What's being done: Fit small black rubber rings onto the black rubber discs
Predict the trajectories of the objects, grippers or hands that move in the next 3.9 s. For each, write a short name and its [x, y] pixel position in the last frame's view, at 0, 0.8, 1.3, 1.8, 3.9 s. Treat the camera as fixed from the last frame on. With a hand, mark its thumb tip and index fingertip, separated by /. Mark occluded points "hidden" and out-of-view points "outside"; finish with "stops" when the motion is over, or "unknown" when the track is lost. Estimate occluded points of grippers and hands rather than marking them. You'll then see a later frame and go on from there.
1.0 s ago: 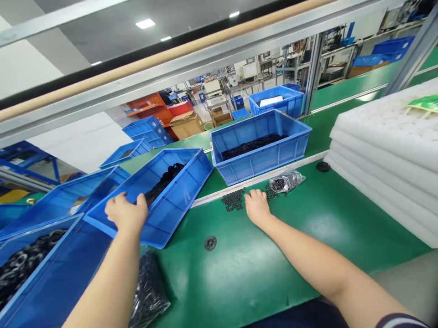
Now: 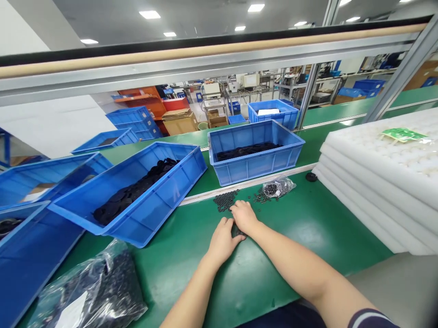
black rubber disc: [237, 231] [218, 218] [217, 218] hidden hidden
left hand: [242, 237]/[237, 227] [217, 216]/[218, 216] [216, 216]/[215, 217] unknown
right hand: [233, 212]/[232, 212] [224, 217]/[221, 217] [224, 218]/[219, 214] [224, 220]/[223, 220] [224, 221]/[226, 224]

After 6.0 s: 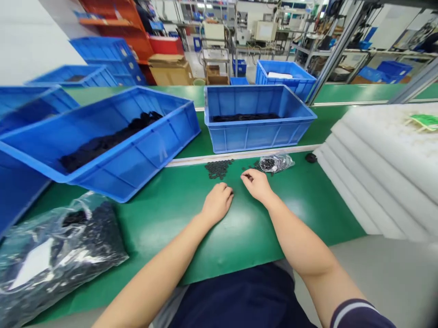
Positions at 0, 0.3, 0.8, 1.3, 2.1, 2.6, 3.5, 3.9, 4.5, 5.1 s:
handful of small black rubber rings: [231, 192] [225, 196] [227, 198] [224, 197] [222, 197] [223, 196] [223, 200] [222, 201] [226, 199] [225, 197]
left hand: [232, 195]/[232, 194] [234, 206]/[227, 184] [232, 204]/[227, 184] [226, 200]/[227, 192] [220, 197]/[221, 191] [224, 200]/[222, 202] [227, 204]/[228, 199] [226, 204]/[227, 199] [235, 228]/[232, 190] [237, 235]/[234, 192]
right hand: [242, 177]/[240, 177] [235, 193]/[235, 190] [233, 189]/[230, 187] [234, 187]/[233, 184] [236, 187]/[233, 187] [239, 184]/[237, 185] [241, 183]/[239, 184] [240, 183]/[237, 183] [250, 176]/[249, 173] [257, 177]/[256, 176]

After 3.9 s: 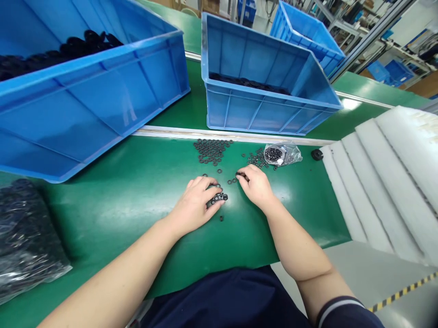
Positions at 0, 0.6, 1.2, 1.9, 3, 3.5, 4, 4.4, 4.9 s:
left hand: [222, 200]/[223, 193] [230, 232]/[232, 185] [232, 238]/[233, 187] [218, 197]/[219, 192] [224, 202]/[226, 193] [217, 195]/[220, 196] [212, 190]/[214, 191] stops
right hand: [239, 175]/[235, 173] [252, 168]/[251, 163] [259, 168]/[257, 167] [257, 170]/[254, 170] [234, 186]/[230, 185] [254, 165]/[252, 163] [257, 163]/[254, 163] [261, 160]/[257, 160] [241, 173]/[239, 173]

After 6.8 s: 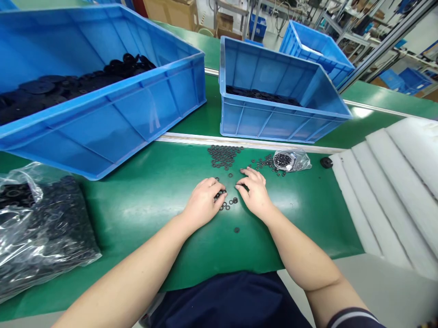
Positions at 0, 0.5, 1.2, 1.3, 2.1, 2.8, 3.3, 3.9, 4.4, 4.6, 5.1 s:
left hand: [224, 193]/[225, 192] [225, 193]/[226, 193] [225, 193]/[225, 193] [225, 193]/[225, 192] [238, 204]/[238, 182] [243, 225]/[245, 189] [233, 196]/[231, 175] [230, 192]/[235, 179] [221, 186]/[224, 183] stops
right hand: [237, 186]/[236, 188] [238, 183]/[248, 175] [236, 184]/[236, 174] [234, 187]/[234, 178] [247, 173]/[244, 172] [244, 174]/[244, 167] [250, 171]/[248, 169] [251, 174]/[248, 173] [249, 175]/[246, 174] [246, 176]/[243, 174] [243, 183]/[240, 183]

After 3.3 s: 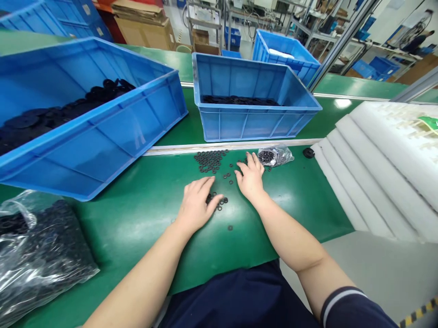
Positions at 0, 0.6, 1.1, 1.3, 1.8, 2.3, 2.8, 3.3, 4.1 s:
left hand: [221, 195]/[217, 176] [218, 192]/[222, 179] [208, 187]/[212, 184] [209, 187]/[212, 185] [209, 187]/[212, 185] [209, 187]/[212, 185] [213, 190]/[214, 185] [224, 205]/[226, 187] [216, 194]/[214, 183]
right hand: [237, 170]/[235, 168] [238, 173]/[235, 173] [236, 174]/[233, 174] [234, 175]/[231, 174] [231, 182]/[229, 183] [229, 186]/[227, 182] [232, 178]/[231, 171] [247, 167]/[245, 165] [248, 169]/[246, 168]

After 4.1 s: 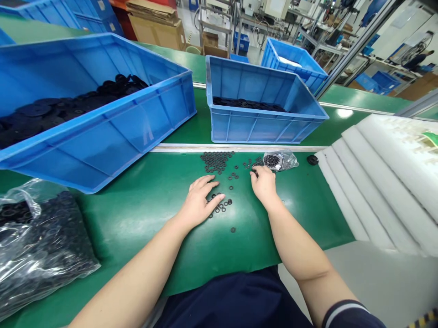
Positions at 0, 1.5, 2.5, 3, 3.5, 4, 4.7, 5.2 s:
left hand: [222, 195]/[220, 185] [218, 195]/[218, 191] [218, 195]/[217, 191] [215, 191]/[216, 190] [219, 194]/[218, 194] [227, 202]/[224, 200] [221, 184]/[220, 187] [217, 193]/[215, 192]
right hand: [254, 173]/[251, 172] [233, 188]/[230, 189] [237, 192]/[233, 184] [238, 185]/[239, 176] [225, 178]/[223, 174] [232, 197]/[231, 197] [240, 184]/[235, 183] [221, 209]/[222, 207]

